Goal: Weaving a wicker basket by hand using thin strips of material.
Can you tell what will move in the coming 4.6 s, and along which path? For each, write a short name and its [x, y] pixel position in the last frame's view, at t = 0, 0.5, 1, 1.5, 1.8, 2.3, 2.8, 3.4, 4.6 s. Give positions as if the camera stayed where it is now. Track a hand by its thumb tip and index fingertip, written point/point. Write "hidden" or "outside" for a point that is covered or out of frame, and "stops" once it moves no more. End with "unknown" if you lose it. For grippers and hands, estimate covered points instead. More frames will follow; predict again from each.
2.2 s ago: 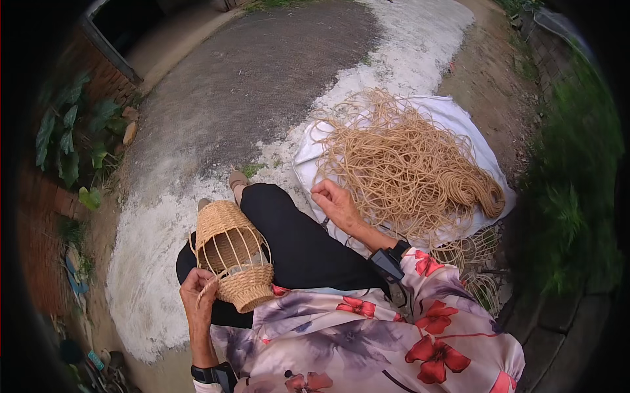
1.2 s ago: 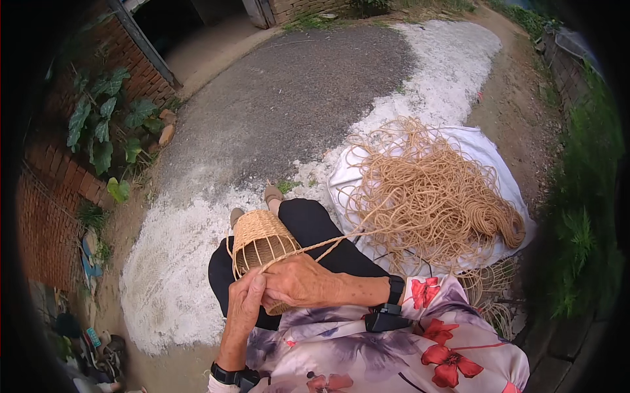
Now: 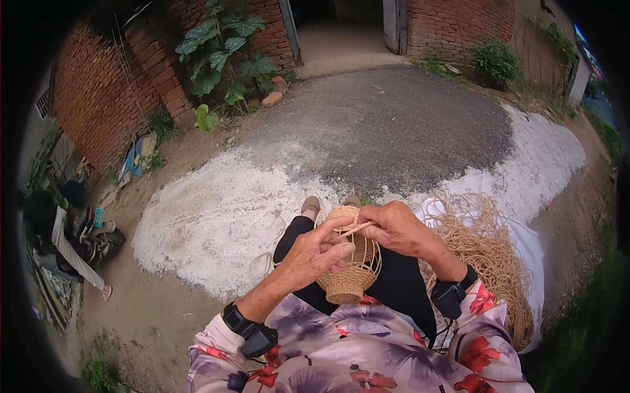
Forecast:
woven wicker basket: [349, 263] [349, 263] [349, 263] [349, 263] [349, 263] [349, 263] [349, 263] [348, 255] [353, 245]
long tan weaving strand: [354, 229] [310, 206] [265, 221] [251, 235] [317, 237] [299, 256] [283, 267] [286, 261] [316, 267]
left hand: [349, 244]/[351, 225] [203, 215]/[208, 220] [174, 232]/[177, 233] [178, 249]/[166, 241] [309, 247]/[302, 225] [302, 264]/[301, 267] [280, 275]/[287, 276] [282, 269]/[290, 269] [307, 271]/[307, 271]
right hand: [360, 230]/[364, 226] [421, 198]/[419, 202] [430, 203]/[433, 209] [411, 187]/[417, 192] [330, 236]/[339, 236] [382, 192]/[386, 194] [360, 200]/[359, 199] [351, 230]/[347, 221] [382, 227]/[379, 220]

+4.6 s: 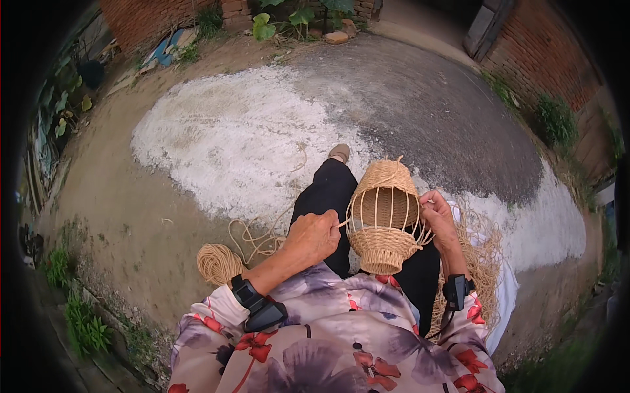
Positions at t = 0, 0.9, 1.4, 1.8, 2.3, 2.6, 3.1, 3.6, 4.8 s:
woven wicker basket: [385, 216] [383, 221] [382, 224] [387, 218] [390, 221] [384, 223] [386, 218] [391, 220] [394, 225]
long tan weaving strand: [343, 224] [352, 212] [350, 216] [393, 204] [371, 200] [348, 196] [370, 218] [381, 220] [383, 231]
left hand: [332, 224]/[330, 224] [345, 221]/[340, 218] [353, 221]/[350, 214] [365, 214]/[368, 202] [367, 219]/[365, 209] [364, 224]/[362, 211] [358, 230]/[359, 210] [384, 227]/[387, 217] [381, 236]/[386, 226]
right hand: [421, 212]/[422, 203] [378, 196]/[379, 188] [368, 202]/[370, 202] [422, 190]/[428, 196] [378, 179]/[376, 181] [355, 206]/[374, 200] [391, 213]/[394, 196] [393, 214]/[391, 213] [395, 240]/[395, 232]

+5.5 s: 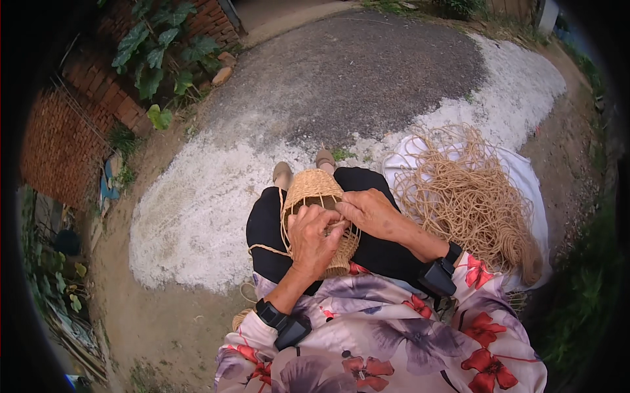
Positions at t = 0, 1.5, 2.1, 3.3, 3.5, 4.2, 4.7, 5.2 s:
long tan weaving strand: [337, 223] [329, 223] [327, 225] [327, 223] [327, 224] [318, 213] [322, 222] [324, 220]
left hand: [345, 226]/[338, 220] [326, 225]/[325, 219] [325, 225]/[317, 221] [323, 227]/[320, 224] [324, 229]/[321, 226] [311, 216]/[312, 218] [315, 219]/[316, 221] [319, 221]/[319, 222]
right hand: [339, 207]/[347, 211] [330, 227]/[327, 226] [330, 228]/[334, 228] [334, 218]/[334, 224] [330, 223]/[331, 225] [338, 231]/[332, 219] [333, 223]/[328, 225] [328, 227]/[329, 230]

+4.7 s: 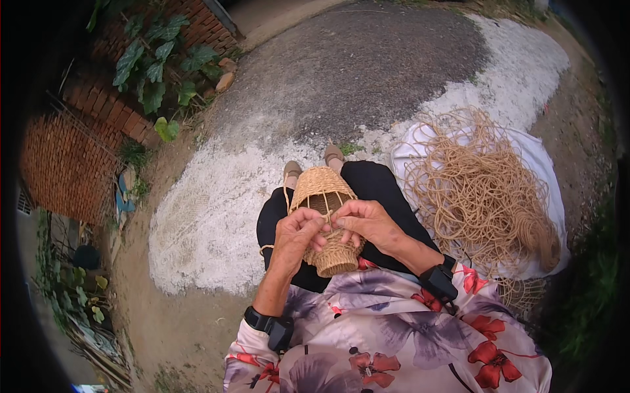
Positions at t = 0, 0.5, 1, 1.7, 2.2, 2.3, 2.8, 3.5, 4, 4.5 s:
long tan weaving strand: [328, 220] [329, 218] [331, 218] [332, 218] [318, 213] [316, 213] [318, 213] [322, 225] stops
right hand: [338, 220]/[334, 223] [333, 224]/[335, 227] [336, 224]/[337, 227] [340, 220]/[340, 218] [321, 202]/[333, 212] [318, 204]/[331, 215] [328, 220]/[331, 217] [331, 231]/[333, 220] [329, 228]/[335, 222] [334, 221]/[326, 219]

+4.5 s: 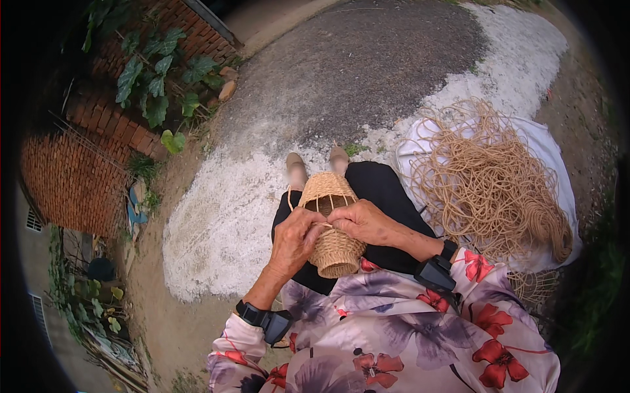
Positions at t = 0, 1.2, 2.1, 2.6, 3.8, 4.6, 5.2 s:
long tan weaving strand: [326, 225] [322, 229] [323, 228] [323, 230] [324, 223] [316, 227] [314, 230]
left hand: [321, 228]/[321, 220] [322, 231]/[317, 231] [321, 230]/[318, 228] [326, 235]/[318, 233] [321, 227]/[316, 223] [318, 233]/[315, 225] [312, 235]/[310, 234]

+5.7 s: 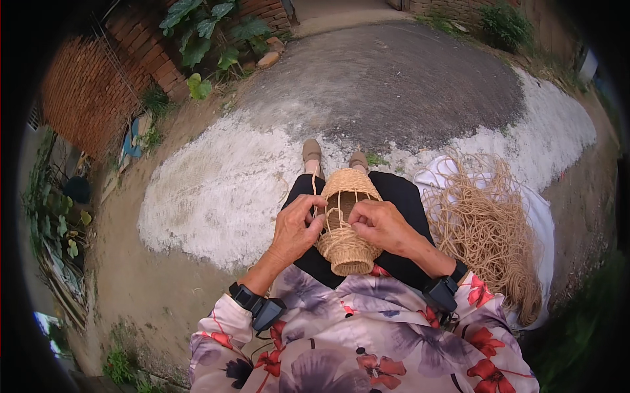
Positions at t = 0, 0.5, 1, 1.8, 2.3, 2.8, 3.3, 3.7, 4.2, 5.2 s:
long tan weaving strand: [330, 212] [330, 231] [326, 227] [342, 217] [351, 209] [351, 207] [346, 222] [341, 225] [352, 234] [340, 240]
left hand: [322, 217]/[323, 204] [316, 236]/[320, 231] [332, 247]/[328, 241] [324, 211]/[318, 211] [352, 193]/[349, 183] [343, 213]/[360, 191] [333, 224]/[337, 212] [330, 228]/[331, 223] [345, 240]/[347, 235] [328, 244]/[325, 241]
right hand: [355, 226]/[356, 223] [353, 228]/[352, 225] [355, 225]/[350, 226] [373, 216]/[368, 212] [362, 226]/[358, 222] [363, 228]/[357, 225] [364, 230]/[360, 224] [361, 218]/[354, 211] [365, 240]/[367, 235] [367, 240]/[361, 225]

